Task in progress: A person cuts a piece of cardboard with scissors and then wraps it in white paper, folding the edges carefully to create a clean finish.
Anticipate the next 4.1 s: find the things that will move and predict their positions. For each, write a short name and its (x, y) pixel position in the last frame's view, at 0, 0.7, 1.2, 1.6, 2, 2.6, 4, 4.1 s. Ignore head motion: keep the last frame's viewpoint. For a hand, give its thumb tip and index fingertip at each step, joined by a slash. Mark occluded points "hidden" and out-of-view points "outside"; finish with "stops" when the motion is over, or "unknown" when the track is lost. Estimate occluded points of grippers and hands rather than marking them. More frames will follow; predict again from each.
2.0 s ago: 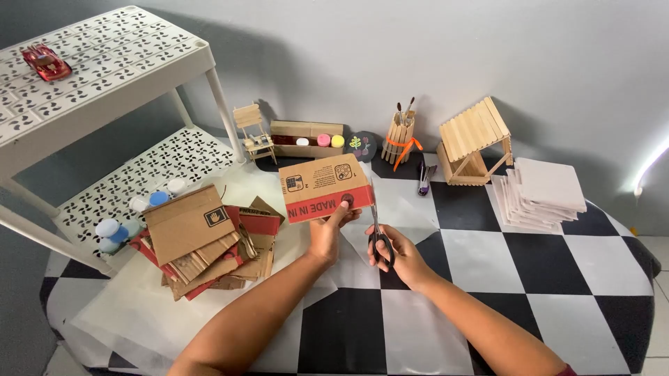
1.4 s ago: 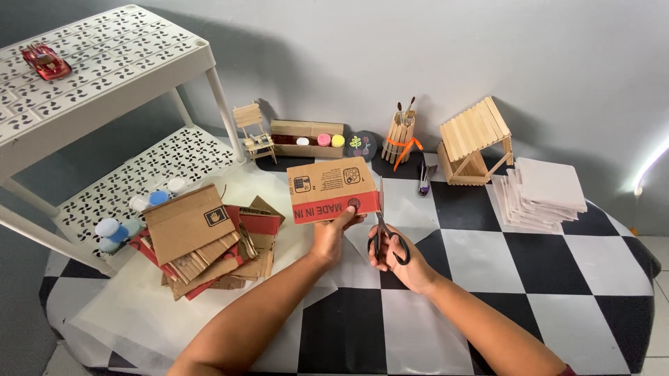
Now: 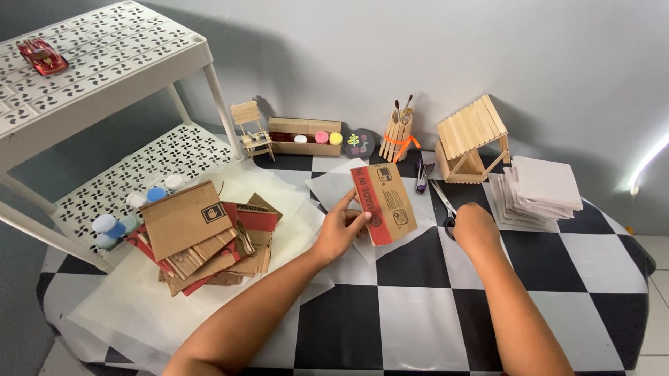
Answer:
brown cardboard piece with red stripe: (384, 204) (391, 214) (390, 214) (386, 216) (377, 219) (392, 200) (378, 208) (382, 206)
white paper sheet: (392, 216) (392, 216) (392, 216) (392, 216) (392, 216) (379, 201) (377, 198) (383, 194)
white paper sheet: (329, 188) (333, 190) (310, 212) (283, 236) (300, 255) (300, 255) hidden hidden
left hand: (370, 214)/(356, 188) (363, 221)/(376, 203) (312, 186)/(318, 181) (277, 195)/(280, 187) (324, 202)/(309, 200) (362, 192)/(361, 167) (367, 186)/(370, 184) (376, 198)/(369, 183)
right hand: (458, 222)/(464, 224) (397, 207)/(399, 197) (402, 209)/(402, 195) (397, 206)/(409, 193) (392, 216)/(403, 195) (413, 204)/(415, 189) (394, 208)/(396, 199) (396, 203)/(398, 199)

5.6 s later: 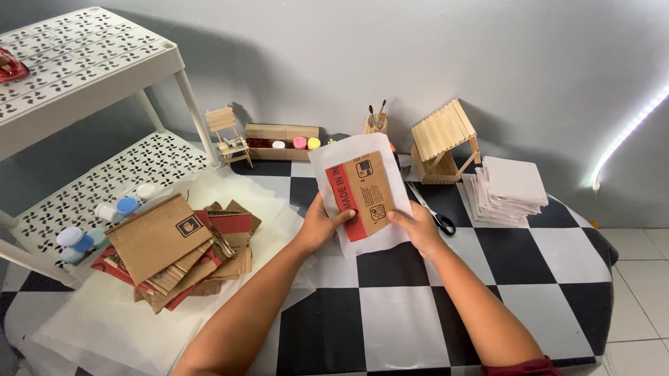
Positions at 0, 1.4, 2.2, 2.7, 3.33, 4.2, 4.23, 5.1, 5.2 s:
brown cardboard piece with red stripe: (361, 196) (291, 170) (291, 167) (287, 160) (297, 164) (318, 165) (327, 168) (376, 205) (378, 201)
black-handled scissors: (434, 213) (428, 215) (366, 225) (360, 229) (360, 224) (400, 199) (404, 197) (407, 203) (408, 204)
white paper sheet: (361, 194) (290, 170) (288, 166) (282, 167) (295, 167) (309, 164) (315, 165) (374, 208) (376, 207)
left hand: (357, 211)/(344, 191) (305, 185)/(284, 180) (306, 182)/(290, 183) (299, 174)/(286, 173) (309, 178)/(295, 177) (315, 180)/(299, 175) (321, 182)/(306, 175) (363, 219)/(364, 196) (361, 225)/(361, 194)
right hand: (382, 209)/(385, 206) (427, 237)/(439, 238) (363, 238)/(360, 230) (366, 233)/(350, 241) (361, 232)/(351, 231) (400, 205)/(388, 198) (404, 202)/(391, 195) (384, 212)/(395, 200) (385, 210)/(397, 198)

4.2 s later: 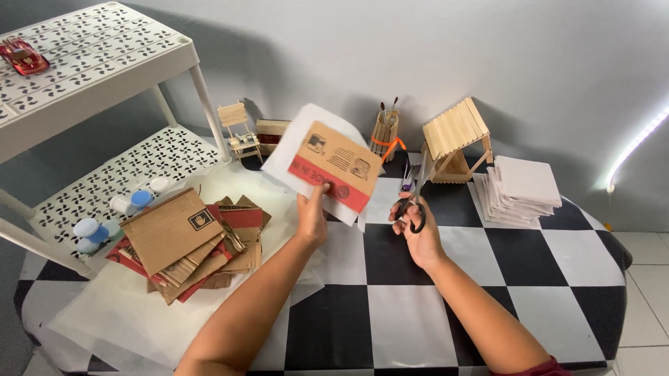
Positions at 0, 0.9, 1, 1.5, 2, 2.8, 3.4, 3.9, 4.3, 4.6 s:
brown cardboard piece with red stripe: (336, 166) (385, 204) (387, 200) (349, 167) (364, 178) (366, 180) (369, 183) (377, 195) (376, 195) (384, 187)
black-handled scissors: (415, 196) (418, 203) (418, 204) (436, 222) (424, 231) (424, 231) (448, 219) (453, 209) (453, 208) (431, 194)
white paper sheet: (324, 163) (383, 207) (385, 207) (350, 166) (364, 178) (366, 180) (369, 183) (377, 195) (377, 195) (384, 187)
left hand: (329, 180)/(315, 173) (372, 218)/(372, 194) (370, 224)/(370, 192) (338, 188)/(326, 164) (348, 198)/(342, 173) (349, 200)/(344, 173) (350, 202)/(348, 177) (355, 211)/(358, 186) (356, 211)/(357, 184) (368, 209)/(357, 176)
right hand: (413, 202)/(400, 195) (393, 212)/(404, 199) (393, 209)/(407, 198) (432, 232)/(422, 219) (432, 252)/(418, 235) (433, 256)/(420, 237) (449, 237)/(438, 219) (457, 229)/(449, 212) (457, 229)/(447, 216) (406, 203)/(413, 189)

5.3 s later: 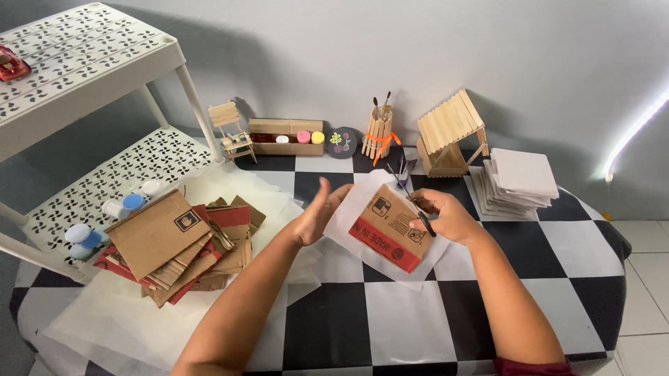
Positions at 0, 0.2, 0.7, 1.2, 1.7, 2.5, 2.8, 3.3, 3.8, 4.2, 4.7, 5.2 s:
brown cardboard piece with red stripe: (392, 228) (391, 236) (338, 142) (346, 144) (346, 145) (377, 201) (372, 194) stops
black-handled scissors: (413, 201) (409, 206) (400, 210) (378, 221) (378, 221) (447, 225) (446, 219) (444, 205) stops
white paper sheet: (389, 227) (386, 237) (338, 142) (336, 180) (334, 196) (387, 206) (374, 194) (373, 197) (372, 198) (372, 196) (372, 187) (369, 193)
left hand: (320, 173)/(369, 189) (370, 224)/(368, 220) (317, 164)/(305, 160) (325, 166)/(309, 160) (324, 166)/(309, 160) (351, 191)/(353, 176) (343, 192)/(341, 179) (342, 195)/(341, 185) (344, 194)/(342, 185) (346, 193)/(343, 182) (342, 189)/(336, 178) (343, 192)/(343, 183)
right hand: (402, 230)/(401, 202) (403, 231)/(402, 204) (397, 230)/(393, 215) (387, 245)/(386, 235) (389, 246)/(387, 234) (431, 210)/(438, 202) (440, 172)/(409, 188) (402, 199)/(404, 194) (408, 202)/(402, 192) (404, 200)/(404, 195) (413, 193)/(408, 189) (407, 200)/(407, 200)

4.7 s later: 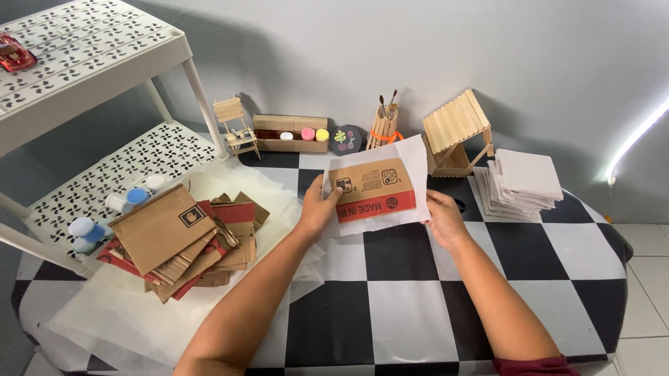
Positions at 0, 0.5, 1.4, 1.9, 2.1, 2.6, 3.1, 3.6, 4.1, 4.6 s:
brown cardboard piece with red stripe: (372, 190) (370, 195) (392, 161) (371, 174) (371, 174) (335, 153) (332, 153) (334, 156) (357, 163) (365, 171)
white paper sheet: (375, 188) (372, 194) (390, 159) (374, 194) (374, 196) (357, 179) (355, 179) (360, 180) (381, 194) (389, 199)
purple stapler: (408, 172) (408, 172) (408, 172) (408, 172) (408, 172) (408, 172) (414, 188) (407, 197) (385, 221) (386, 223)
left hand: (345, 189)/(339, 178) (346, 192)/(346, 183) (378, 223)/(373, 181) (385, 218)/(365, 190) (381, 218)/(364, 189) (360, 194)/(338, 177) (360, 194)/(336, 175) (366, 197)/(340, 177) (379, 208)/(356, 182) (386, 215)/(370, 192)
right hand: (417, 195)/(411, 190) (410, 202)/(410, 202) (410, 197)/(415, 203) (397, 203)/(402, 211) (414, 195)/(417, 201) (424, 192)/(424, 173) (414, 197)/(426, 206) (403, 204)/(410, 195) (367, 218)/(367, 207) (370, 221)/(376, 228)

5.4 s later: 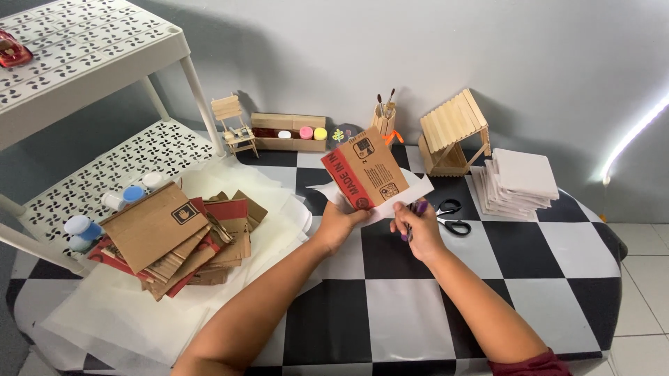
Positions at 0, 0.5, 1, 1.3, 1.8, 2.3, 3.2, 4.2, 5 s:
brown cardboard piece with red stripe: (365, 170) (370, 165) (363, 165) (342, 153) (363, 165) (366, 166) (366, 167) (403, 206) (384, 214)
white paper sheet: (385, 201) (379, 201) (376, 198) (365, 183) (378, 196) (381, 199) (381, 199) (387, 240) (384, 220)
purple stapler: (414, 217) (417, 220) (413, 221) (394, 228) (398, 226) (401, 224) (400, 222) hidden hidden
left hand: (381, 213)/(358, 186) (369, 206)/(359, 185) (378, 205)/(356, 180) (364, 191)/(340, 170) (379, 205)/(358, 182) (378, 207)/(359, 182) (381, 208)/(360, 184) (381, 257)/(382, 179) (366, 247)/(372, 186)
right hand: (394, 205)/(400, 201) (405, 195)/(408, 195) (404, 195)/(404, 196) (387, 203)/(376, 206) (390, 202)/(386, 212) (393, 198)/(391, 208) (396, 198)/(390, 206) (425, 182)/(419, 183) (411, 200)/(414, 199)

